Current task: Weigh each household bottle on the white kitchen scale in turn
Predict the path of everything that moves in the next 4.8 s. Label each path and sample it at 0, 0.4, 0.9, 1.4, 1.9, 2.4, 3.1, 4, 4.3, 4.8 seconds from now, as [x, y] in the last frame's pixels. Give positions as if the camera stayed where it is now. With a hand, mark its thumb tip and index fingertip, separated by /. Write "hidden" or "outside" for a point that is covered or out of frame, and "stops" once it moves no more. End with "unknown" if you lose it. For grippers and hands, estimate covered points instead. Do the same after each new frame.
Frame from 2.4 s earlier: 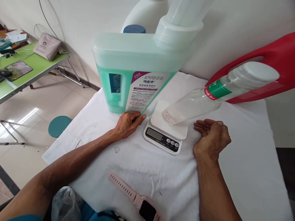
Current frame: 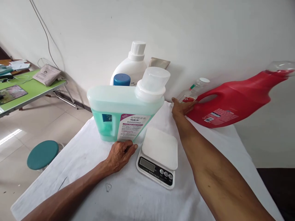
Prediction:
beige Rejoice conditioner tube: [159, 64] [159, 64] [169, 70] [181, 78] [207, 125] [203, 132] [196, 132] stops
right hand: [172, 100]/[189, 98] [164, 90]/[177, 87] unknown

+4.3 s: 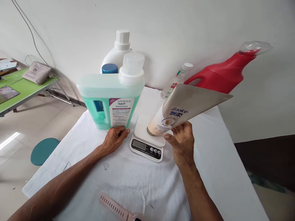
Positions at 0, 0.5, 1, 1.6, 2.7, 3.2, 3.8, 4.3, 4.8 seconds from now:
beige Rejoice conditioner tube: [178, 111] [180, 111] [183, 111] [241, 112] [254, 91] [249, 91] [238, 92] stops
left hand: [129, 129]/[122, 139] [129, 129]/[123, 138] [130, 129]/[123, 138] [130, 129]/[124, 138] [129, 129]/[124, 138] [130, 129]/[124, 138] [130, 130]/[123, 139] [127, 133]/[120, 141] [91, 106]/[98, 112]
right hand: [162, 133]/[173, 119] [151, 127]/[160, 122] [153, 123]/[164, 123] [192, 122]/[203, 122] [214, 105]/[225, 103] unknown

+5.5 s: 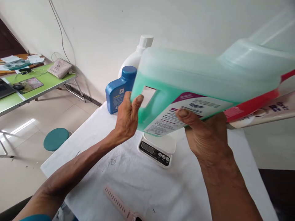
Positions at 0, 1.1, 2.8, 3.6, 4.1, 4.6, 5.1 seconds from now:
large translucent jug of green liquid: [189, 92] [211, 108] [212, 109] [279, 116] [280, 117] [272, 113] [265, 109]
left hand: [142, 93]/[138, 104] [171, 103]/[167, 112] [142, 112]/[141, 113] [219, 112]/[206, 113] [232, 114]/[221, 114] unknown
right hand: [171, 108]/[184, 96] [199, 125]/[213, 119] [204, 138]/[202, 139] [248, 134]/[266, 128] [256, 129]/[293, 125] unknown

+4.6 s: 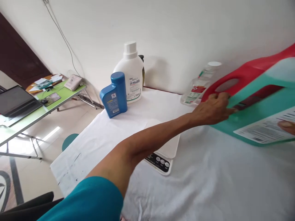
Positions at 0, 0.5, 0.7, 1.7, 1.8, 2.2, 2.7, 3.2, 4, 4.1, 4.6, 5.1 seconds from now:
large translucent jug of green liquid: outside [288, 100] stops
blue plastic bottle: [114, 96] [114, 96] [115, 95] [171, 104] [173, 107] [171, 110] [172, 110] [176, 110] [176, 110] [176, 110] [170, 112] [197, 92]

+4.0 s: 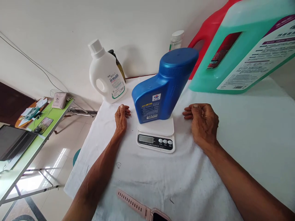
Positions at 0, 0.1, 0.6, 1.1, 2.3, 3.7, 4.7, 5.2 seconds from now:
blue plastic bottle: [160, 91] [160, 91] [156, 95] [176, 66] [209, 44] stops
white detergent jug with handle: [106, 74] [106, 74] [106, 74] [106, 74] [106, 74] [137, 81] [161, 82] [157, 81]
left hand: [121, 104]/[129, 110] [121, 105]/[128, 109] [154, 104]/[143, 98] [176, 66]/[159, 68] [106, 72]/[85, 71] [101, 78]/[106, 100] [136, 82]/[127, 100] [133, 93]/[132, 102]
right hand: [192, 103]/[189, 108] [193, 103]/[189, 108] [199, 100]/[189, 108] [204, 98]/[191, 107] [195, 102]/[190, 108] [191, 104]/[189, 109] [196, 103]/[190, 109] [195, 102]/[190, 109]

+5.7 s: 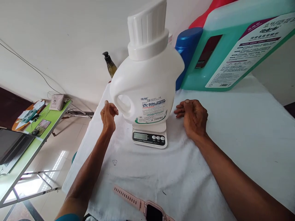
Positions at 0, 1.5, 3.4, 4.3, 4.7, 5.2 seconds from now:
white detergent jug with handle: [147, 83] [144, 84] [252, 66] stops
olive green pump bottle: [111, 66] [111, 66] [111, 71] [110, 82] [129, 83] [146, 97]
left hand: [105, 99]/[114, 110] [114, 88]/[121, 102] [117, 71]/[105, 69] [115, 77]/[108, 77] [139, 85]/[133, 77] [158, 104]/[150, 92]
right hand: [185, 98]/[181, 105] [145, 100]/[157, 84] [203, 120]/[217, 120] [197, 120]/[204, 122] stops

